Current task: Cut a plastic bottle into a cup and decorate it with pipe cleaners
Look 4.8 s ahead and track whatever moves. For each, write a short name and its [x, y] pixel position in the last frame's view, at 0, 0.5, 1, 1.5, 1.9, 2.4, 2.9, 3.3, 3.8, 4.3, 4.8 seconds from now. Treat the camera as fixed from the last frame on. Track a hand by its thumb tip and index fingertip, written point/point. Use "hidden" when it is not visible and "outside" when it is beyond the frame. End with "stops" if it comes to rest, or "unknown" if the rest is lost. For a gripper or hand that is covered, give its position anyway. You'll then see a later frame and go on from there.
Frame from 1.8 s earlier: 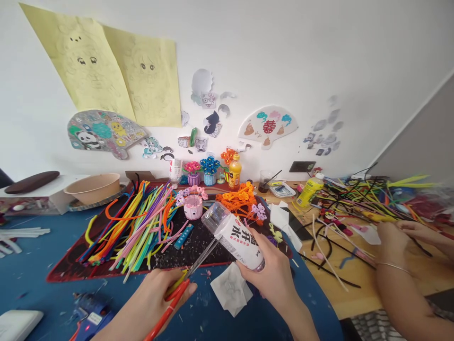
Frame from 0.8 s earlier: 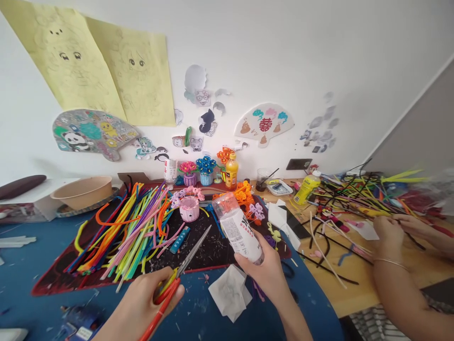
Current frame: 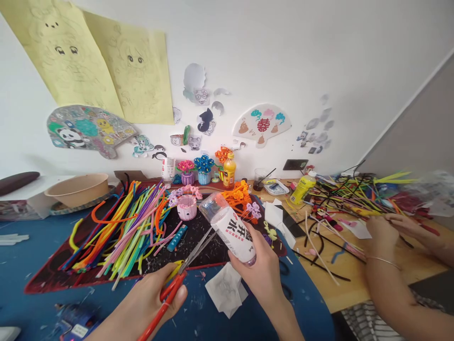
scissors with red and yellow handles: [182, 270] [183, 270] [180, 274] [181, 279] [177, 272] [183, 272] [181, 272] [180, 274] [180, 276] [177, 277] [182, 268]
left hand: [184, 287]/[183, 285] [184, 285]/[181, 291] [190, 285]/[169, 305] [191, 285]/[164, 306] [180, 285]/[167, 295] [183, 291]/[185, 269] [186, 286]/[186, 275] [188, 280]/[174, 299] [189, 284]/[166, 306] [183, 289]/[160, 303] [183, 294]/[183, 267]

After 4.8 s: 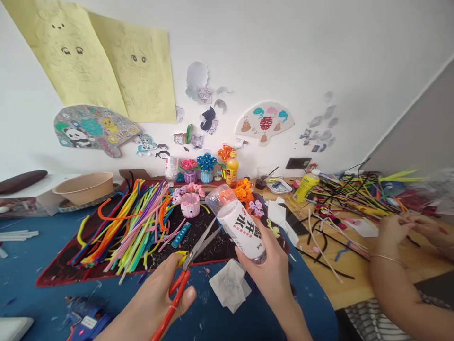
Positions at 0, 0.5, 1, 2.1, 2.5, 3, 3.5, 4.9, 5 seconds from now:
clear plastic bottle with white label: [238, 224] [238, 225] [239, 227] [240, 236] [244, 234] [246, 235] [249, 237] [243, 252] [243, 252]
scissors with red and yellow handles: [187, 262] [189, 264] [188, 266] [188, 280] [187, 279] [186, 281] stops
left hand: [189, 287]/[188, 262] [194, 281]/[191, 268] [197, 282]/[187, 282] [201, 281]/[177, 306] [200, 282]/[177, 305] [198, 284]/[173, 306] [196, 285]/[173, 307] [196, 303]/[159, 305] [195, 306]/[157, 304]
right hand: [244, 246]/[253, 219] [245, 245]/[254, 221] [248, 247]/[256, 221] [256, 258]/[255, 228] [253, 260]/[259, 228] [253, 265]/[258, 229] [256, 263]/[264, 231] [254, 285]/[242, 248] [255, 287]/[242, 248]

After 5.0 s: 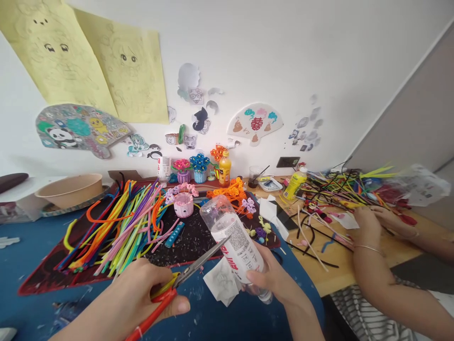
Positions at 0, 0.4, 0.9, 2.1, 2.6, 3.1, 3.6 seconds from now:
clear plastic bottle with white label: [235, 246] [233, 249] [236, 230] [237, 228] [239, 229] [232, 236] [240, 246]
scissors with red and yellow handles: [178, 279] [173, 286] [176, 260] [171, 262] [170, 264] [173, 270] [179, 273]
left hand: [189, 301]/[150, 301] [185, 309]/[147, 311] [173, 284]/[172, 270] [174, 280]/[160, 285] [175, 281]/[160, 287] [184, 283]/[165, 297] [187, 289]/[161, 307]
right hand: [246, 277]/[235, 244] [251, 276]/[227, 249] [230, 258]/[242, 227] [228, 253]/[246, 228] [230, 254]/[250, 227] [235, 259]/[253, 235] [234, 271]/[248, 238]

